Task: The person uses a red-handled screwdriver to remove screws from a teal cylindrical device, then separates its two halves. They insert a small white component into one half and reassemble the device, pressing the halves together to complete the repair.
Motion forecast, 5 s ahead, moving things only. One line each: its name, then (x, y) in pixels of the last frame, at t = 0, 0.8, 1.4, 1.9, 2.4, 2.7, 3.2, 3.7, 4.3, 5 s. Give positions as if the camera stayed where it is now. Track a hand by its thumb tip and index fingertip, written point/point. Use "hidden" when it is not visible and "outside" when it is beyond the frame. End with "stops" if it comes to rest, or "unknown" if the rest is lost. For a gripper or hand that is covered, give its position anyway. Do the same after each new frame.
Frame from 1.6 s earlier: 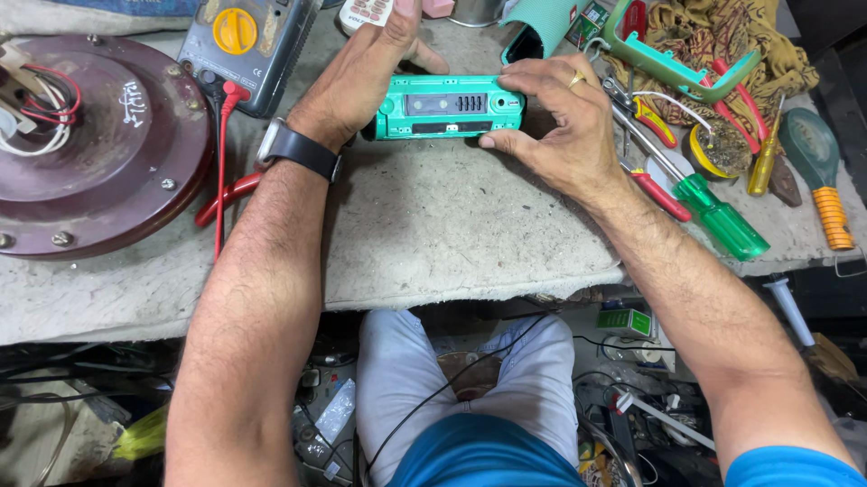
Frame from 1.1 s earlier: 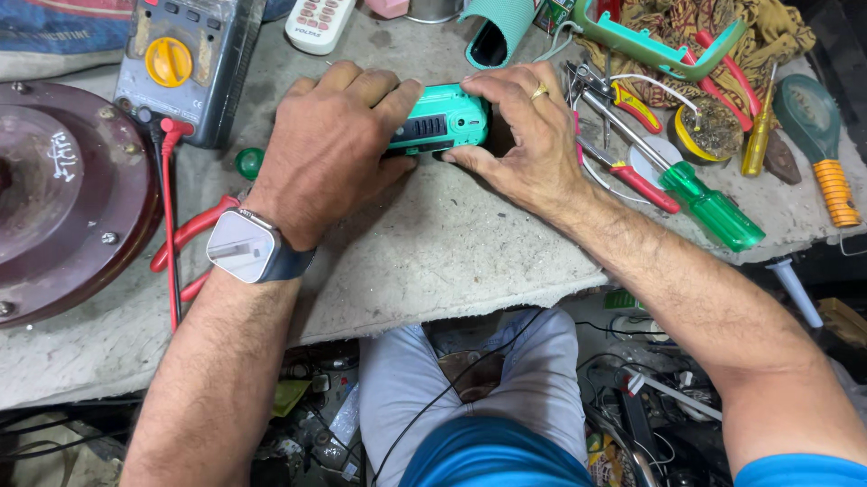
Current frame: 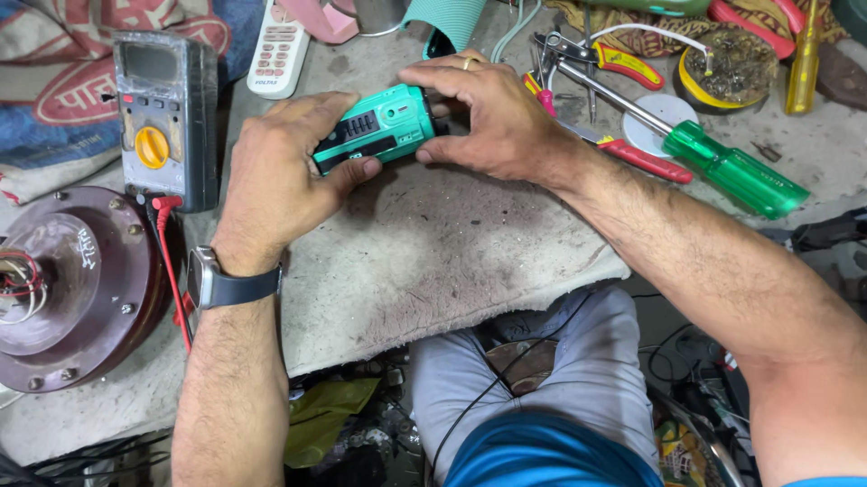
teal cylindrical speaker body: (363, 134) (401, 121) (385, 125) (361, 131) (355, 133) (356, 133) (352, 133) (352, 138) (349, 134) (343, 137)
teal cover panel with black buttons: (362, 131) (395, 121) (383, 123) (362, 126) (357, 127) (358, 129) (354, 130) (354, 135) (349, 133) (344, 135)
left hand: (376, 172)/(353, 99) (403, 163)/(389, 96) (395, 159)/(376, 90) (374, 164)/(354, 103) (370, 164)/(343, 99) (366, 167)/(346, 105) (367, 167)/(344, 105) (366, 172)/(344, 109) (374, 160)/(356, 91) (358, 170)/(337, 105)
right hand: (417, 163)/(396, 71) (441, 147)/(423, 61) (440, 138)/(420, 66) (425, 111)/(405, 70) (409, 96)/(399, 71) (413, 91)/(398, 69) (406, 130)/(386, 74) (407, 137)/(390, 81) (383, 148)/(354, 62) (377, 155)/(346, 63)

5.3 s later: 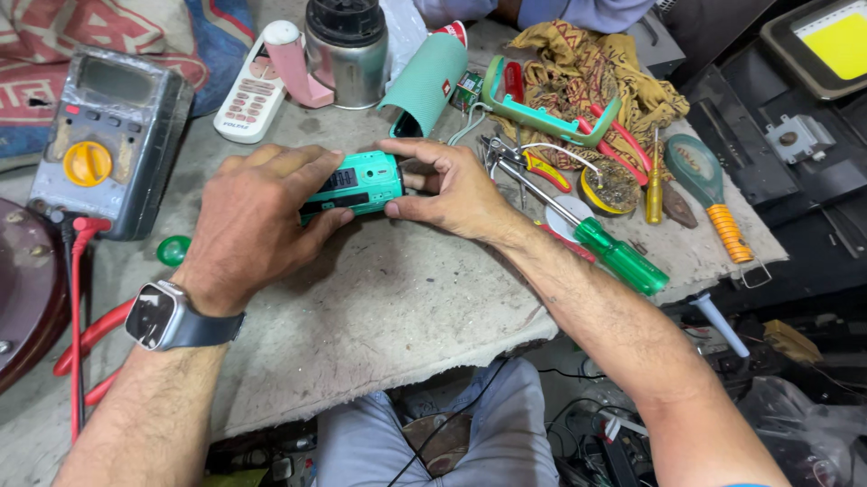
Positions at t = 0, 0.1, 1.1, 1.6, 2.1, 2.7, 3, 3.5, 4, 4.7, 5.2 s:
teal cylindrical speaker body: (339, 188) (340, 187) (344, 193) (343, 193) (340, 193) (336, 190) (338, 194) (356, 196) (339, 185) (326, 191) (315, 200)
teal cover panel with black buttons: (339, 187) (340, 187) (347, 197) (345, 198) (343, 197) (331, 184) (332, 203) (363, 224) (368, 229) (356, 247) (347, 252)
left hand: (345, 220)/(338, 160) (344, 221)/(338, 163) (346, 230)/(341, 166) (344, 226)/(335, 165) (344, 225)/(333, 165) (348, 214)/(323, 148) (347, 231)/(335, 159) (350, 231)/(343, 206) (377, 259)/(353, 233) (389, 280)/(359, 218) (371, 283)/(343, 226)
right hand: (372, 206)/(357, 130) (378, 209)/(363, 136) (393, 217)/(381, 153) (392, 217)/(378, 156) (390, 216)/(376, 155) (387, 212)/(378, 140) (385, 214)/(375, 150) (415, 185)/(413, 164) (423, 223)/(407, 207) (414, 234)/(411, 219) (405, 243)/(399, 229)

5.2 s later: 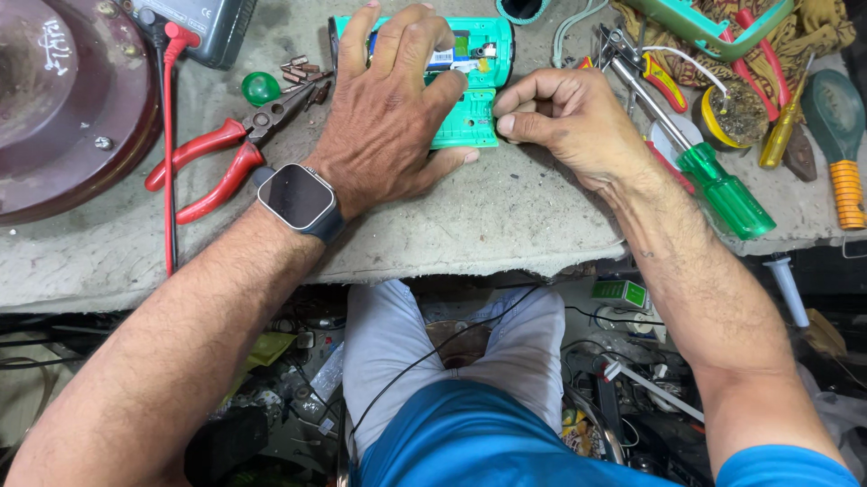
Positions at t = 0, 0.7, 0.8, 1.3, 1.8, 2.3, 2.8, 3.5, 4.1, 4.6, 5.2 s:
teal cylindrical speaker body: (425, 51) (422, 50) (422, 51) (421, 51) (420, 47) (420, 50) (420, 51) (419, 53) (444, 70) (437, 66) (465, 54)
teal cover panel with black buttons: (442, 122) (441, 121) (441, 121) (442, 121) (444, 119) (446, 121) (446, 123) (442, 121) (452, 79) (441, 64) (466, 47)
left hand: (461, 159)/(449, 88) (457, 155)/(440, 85) (459, 159)/(437, 88) (456, 158)/(436, 86) (458, 155)/(444, 80) (461, 158)/(440, 88) (461, 157)/(437, 90) (463, 164)/(445, 72) (425, 127)/(437, 40) (421, 97)/(415, 30) (458, 86)/outside
right hand: (502, 125)/(498, 108) (507, 125)/(484, 117) (507, 131)/(482, 121) (513, 148)/(487, 111) (485, 160)/(477, 131) (494, 156)/(480, 134) (493, 157)/(489, 129) (492, 154)/(493, 135) (516, 36)/(504, 41) (493, 107)/(497, 24) (504, 86)/outside

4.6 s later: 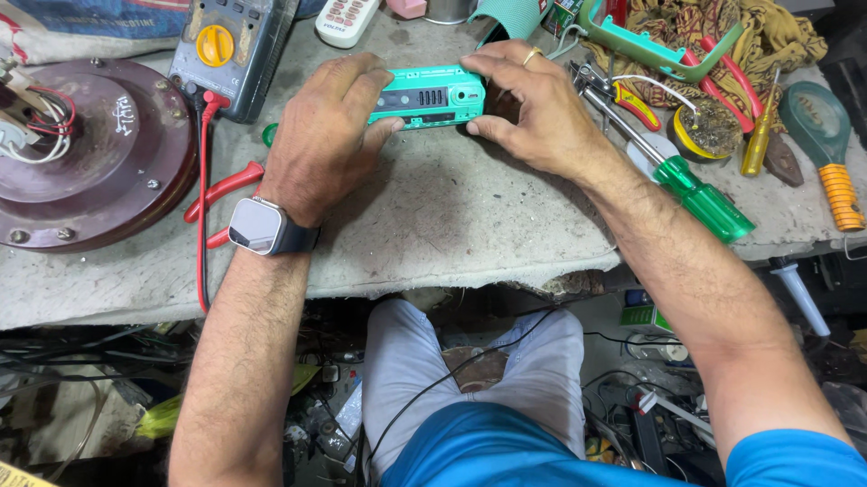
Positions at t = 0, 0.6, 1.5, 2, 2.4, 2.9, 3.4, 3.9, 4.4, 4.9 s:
teal cylindrical speaker body: (413, 101) (437, 90) (427, 87) (415, 88) (416, 93) (411, 90) (409, 90) (407, 93) stops
teal cover panel with black buttons: (416, 100) (437, 84) (426, 83) (415, 91) (419, 112) (410, 112) (407, 113) (408, 115) (402, 112) (399, 114)
left hand: (400, 128)/(389, 74) (433, 117)/(422, 47) (433, 114)/(424, 37) (408, 130)/(402, 53) (418, 124)/(404, 26) (437, 125)/(432, 80) (430, 123)/(427, 78) (434, 122)/(425, 74) (439, 119)/(427, 74) (444, 125)/(433, 77)
right hand: (468, 132)/(462, 64) (476, 114)/(471, 39) (471, 111)/(462, 46) (456, 119)/(449, 47) (451, 133)/(442, 47) (457, 122)/(444, 42) (457, 106)/(446, 38) (448, 120)/(440, 30) (429, 94)/(418, 15) (426, 87)/(417, 12)

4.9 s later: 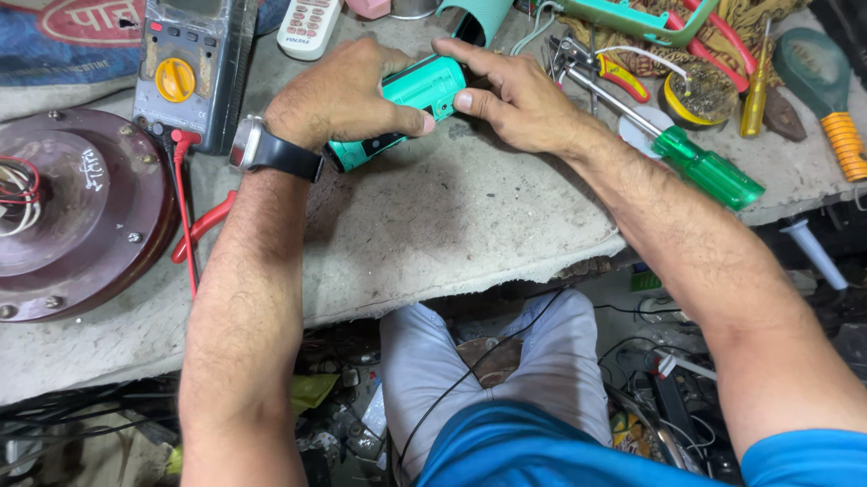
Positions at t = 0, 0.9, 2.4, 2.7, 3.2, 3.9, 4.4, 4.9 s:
teal cylindrical speaker body: (397, 106) (356, 23) (369, 6) (374, 1) (396, 12) (404, 15) outside outside
teal cover panel with black buttons: (398, 126) (373, 31) (375, 16) (382, 11) (417, 26) (425, 27) outside outside
left hand: (447, 131)/(427, 81) outside outside outside (449, 12)/outside (461, 19)/outside outside outside
right hand: (423, 94)/(404, 16) outside outside outside outside outside (406, 77)/(418, 68) (389, 218)/(400, 195)

